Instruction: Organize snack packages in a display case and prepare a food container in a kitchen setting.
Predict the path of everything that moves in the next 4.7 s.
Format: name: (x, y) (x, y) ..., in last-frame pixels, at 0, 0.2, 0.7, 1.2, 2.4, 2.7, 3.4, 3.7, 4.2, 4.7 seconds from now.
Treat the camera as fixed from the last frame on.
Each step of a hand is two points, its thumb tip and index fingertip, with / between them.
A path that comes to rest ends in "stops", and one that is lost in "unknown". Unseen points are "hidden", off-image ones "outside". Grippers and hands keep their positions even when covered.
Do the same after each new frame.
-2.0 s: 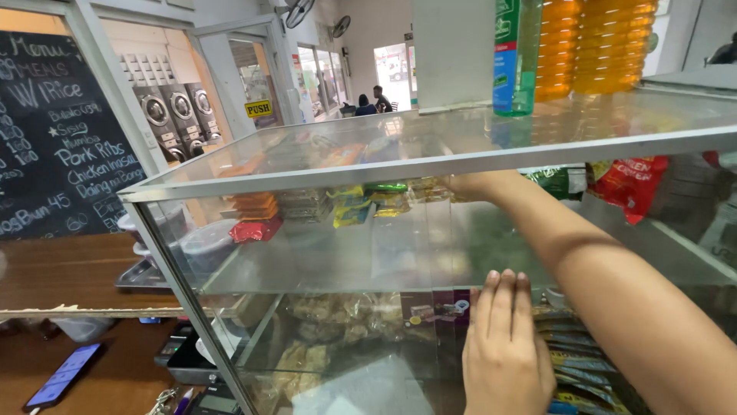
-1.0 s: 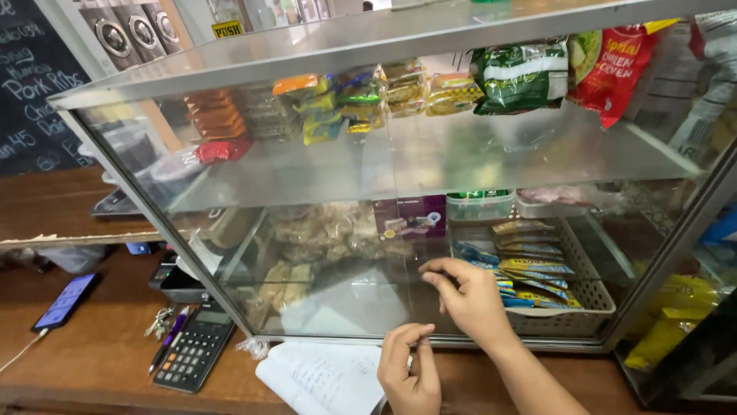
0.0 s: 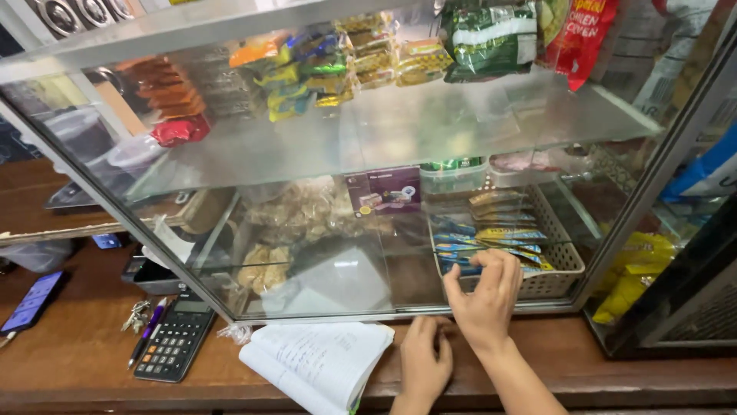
sliding glass door panel: (374, 179) (375, 177) (374, 172) (300, 194) (300, 194) (300, 194) (300, 194) (300, 194) (300, 194) (333, 190)
left hand: (442, 335)/(444, 323) (447, 338)/(450, 326) (467, 344)/(457, 346) (472, 354)/(460, 354) (483, 359)/(468, 356) (485, 357)/(472, 352) (477, 355)/(469, 351) (474, 357)/(466, 353) (479, 348)/(474, 344) (476, 356)/(465, 357)
right hand: (456, 266)/(476, 259) (461, 264)/(481, 259) (486, 242)/(531, 207) (471, 187)/(476, 170) (433, 95)/(420, 85) (434, 90)/(411, 75) (494, 93)/(502, 87) (478, 94)/(467, 76) (508, 91)/(511, 87) (464, 251)/(475, 239)

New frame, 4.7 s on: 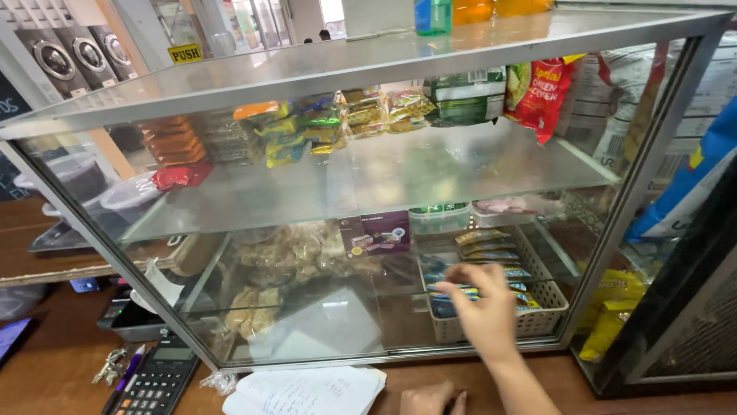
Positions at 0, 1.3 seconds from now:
sliding glass door panel: (322, 228) (452, 223)
left hand: (462, 392)/(450, 392) (474, 411)/(457, 414)
right hand: (444, 284)/(453, 273) (524, 320)/(546, 311)

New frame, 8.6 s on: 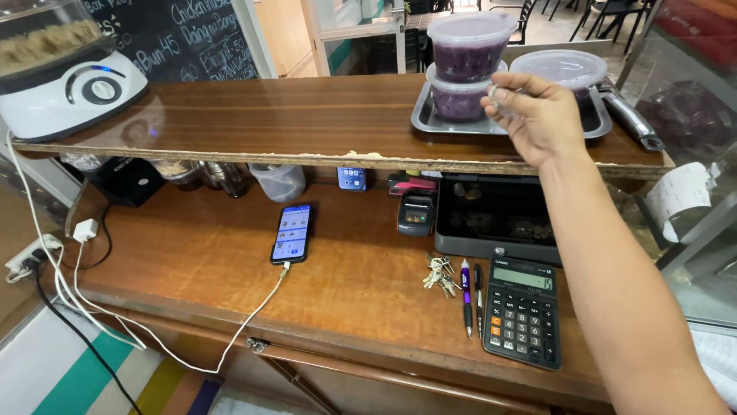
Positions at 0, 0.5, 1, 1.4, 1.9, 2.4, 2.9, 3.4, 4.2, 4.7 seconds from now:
small crumpled plastic wrapper: (494, 97) (447, 287) (542, 393) outside outside outside outside outside outside outside
right hand: (500, 91)/(498, 78) (445, 287)/(449, 279) (529, 407)/(533, 384) outside outside outside outside outside outside outside

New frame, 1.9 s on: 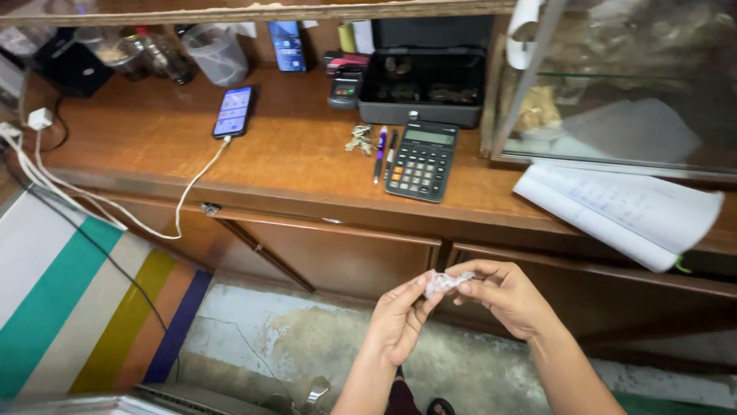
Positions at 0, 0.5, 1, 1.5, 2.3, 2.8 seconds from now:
small crumpled plastic wrapper: (444, 282) (502, 301) (531, 322) (535, 323) (553, 371) outside
left hand: (419, 281)/(432, 276) (473, 299)/(484, 286) (524, 318)/(528, 304) (535, 317)/(544, 297) (546, 374)/(557, 380) outside
right hand: (463, 286)/(451, 275) (534, 307)/(507, 293) (540, 329)/(539, 318) (542, 328)/(543, 319) (559, 398)/(565, 380) outside

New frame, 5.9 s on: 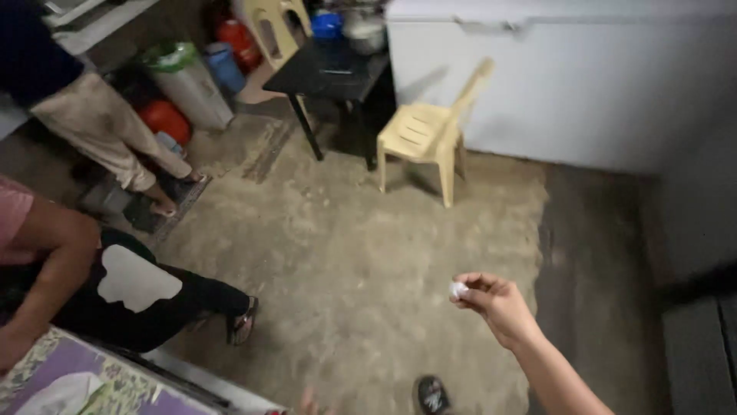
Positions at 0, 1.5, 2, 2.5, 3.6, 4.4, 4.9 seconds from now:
small crumpled plastic wrapper: (458, 289) (244, 95) (226, 53) (188, 26) hidden hidden hidden
right hand: (468, 283)/(462, 274) (247, 88)/(244, 90) (232, 48)/(229, 50) (195, 22)/(192, 25) (181, 56)/(180, 57) (152, 85)/(149, 88) (146, 84)/(154, 94)

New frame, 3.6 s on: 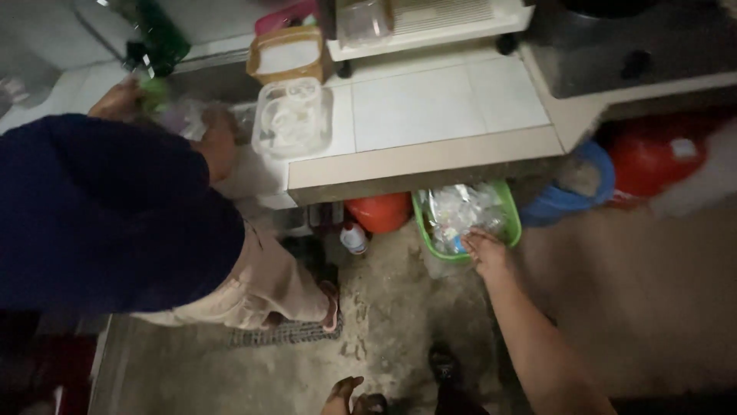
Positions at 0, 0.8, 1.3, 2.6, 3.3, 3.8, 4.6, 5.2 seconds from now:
left hand: (361, 390)/(358, 374) outside outside outside outside outside outside outside
right hand: (470, 236)/(470, 229) (366, 267)/(358, 264) outside outside outside outside outside outside

